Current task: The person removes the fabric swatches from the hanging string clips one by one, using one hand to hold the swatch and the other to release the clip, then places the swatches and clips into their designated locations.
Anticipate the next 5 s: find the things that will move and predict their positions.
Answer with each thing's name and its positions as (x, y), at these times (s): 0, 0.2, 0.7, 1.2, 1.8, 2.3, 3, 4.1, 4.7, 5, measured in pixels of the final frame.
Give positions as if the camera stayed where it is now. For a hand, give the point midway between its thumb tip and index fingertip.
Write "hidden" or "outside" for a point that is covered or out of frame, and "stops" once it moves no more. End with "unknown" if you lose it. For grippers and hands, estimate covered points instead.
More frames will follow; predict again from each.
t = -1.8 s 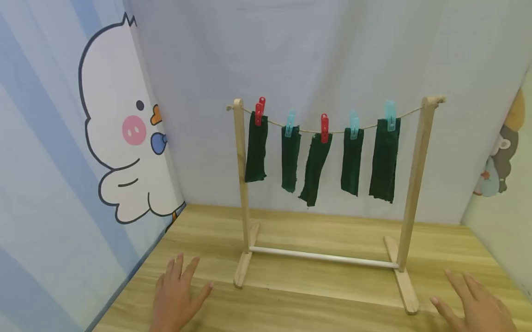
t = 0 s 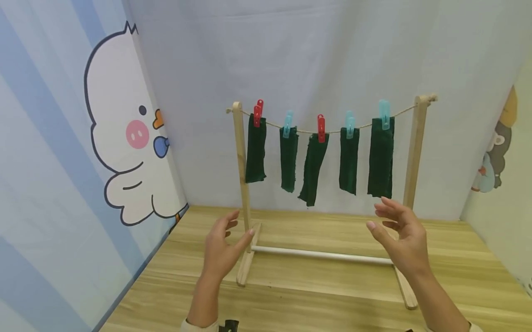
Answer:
left hand: (245, 218) (246, 213) (247, 201) (250, 191) (255, 187) (261, 183) (248, 183) (244, 180) (252, 187) (253, 187)
right hand: (367, 209) (360, 205) (343, 193) (332, 182) (323, 166) (320, 157) (302, 123) (260, 102) (254, 114) (255, 115)

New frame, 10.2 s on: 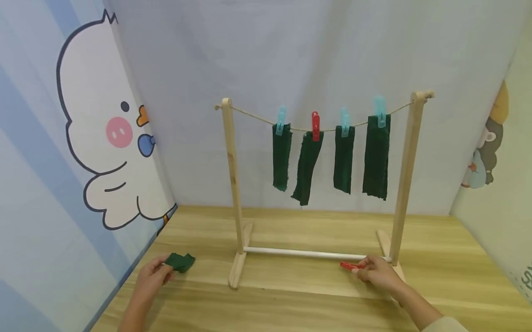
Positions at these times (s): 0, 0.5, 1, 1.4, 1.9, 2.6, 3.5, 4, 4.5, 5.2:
dark green fabric swatch: (180, 262) (174, 275) (170, 278) (172, 276) (172, 284) hidden (155, 291) stops
left hand: (175, 256) (164, 280) (158, 299) (161, 291) (161, 294) unknown
right hand: (348, 263) (344, 270) (346, 272) (346, 274) (347, 274) (348, 268) (345, 242) (344, 227) (341, 209) (340, 173)

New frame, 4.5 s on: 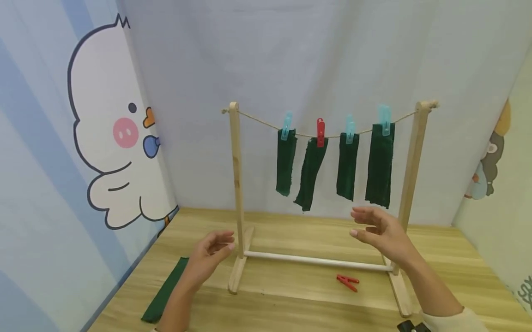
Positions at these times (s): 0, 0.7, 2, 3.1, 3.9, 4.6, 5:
dark green fabric swatch: (285, 163) (285, 163) (285, 163) (286, 169) (282, 170) (276, 173) (277, 174)
left hand: (233, 234) (252, 215) (273, 182) (275, 192) (266, 192) (261, 192) (262, 195)
right hand: (344, 216) (344, 180) (326, 135) (307, 120) (287, 127) (281, 132) (284, 137)

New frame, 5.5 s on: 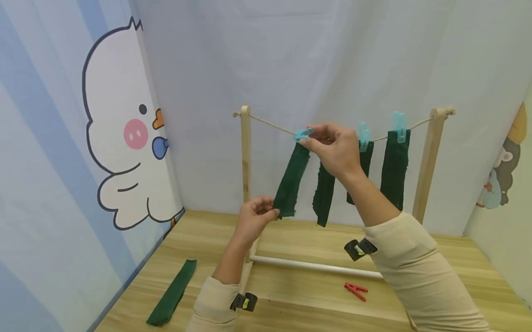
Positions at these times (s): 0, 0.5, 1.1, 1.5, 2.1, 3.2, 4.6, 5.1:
dark green fabric swatch: (291, 181) (278, 223) (266, 229) (255, 234) (246, 245) (225, 253) (215, 268) (209, 273)
light blue clothespin: (303, 135) (311, 132) (326, 146) (334, 174) (345, 208) (362, 274) (368, 301) (368, 301)
left hand: (275, 206) (272, 213) (256, 222) (247, 227) (239, 240) (219, 248) (204, 266) (192, 276)
right hand: (300, 138) (309, 135) (324, 151) (332, 173) (343, 204) (359, 270) (365, 295) (366, 295)

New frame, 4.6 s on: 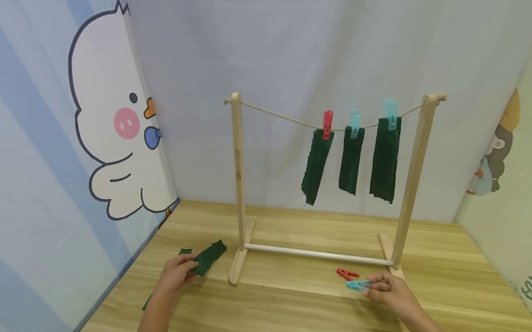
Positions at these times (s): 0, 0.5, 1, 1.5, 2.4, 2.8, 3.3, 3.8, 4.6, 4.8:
dark green fabric swatch: (209, 256) (201, 263) (200, 274) (195, 282) (188, 282) stops
left hand: (198, 254) (187, 264) (187, 280) (182, 291) (175, 294) (171, 288) (179, 281) (191, 268) (217, 250) (222, 249)
right hand: (356, 281) (357, 280) (355, 283) (352, 288) (349, 289) (351, 284) (361, 269) (366, 256) (363, 242) (362, 238)

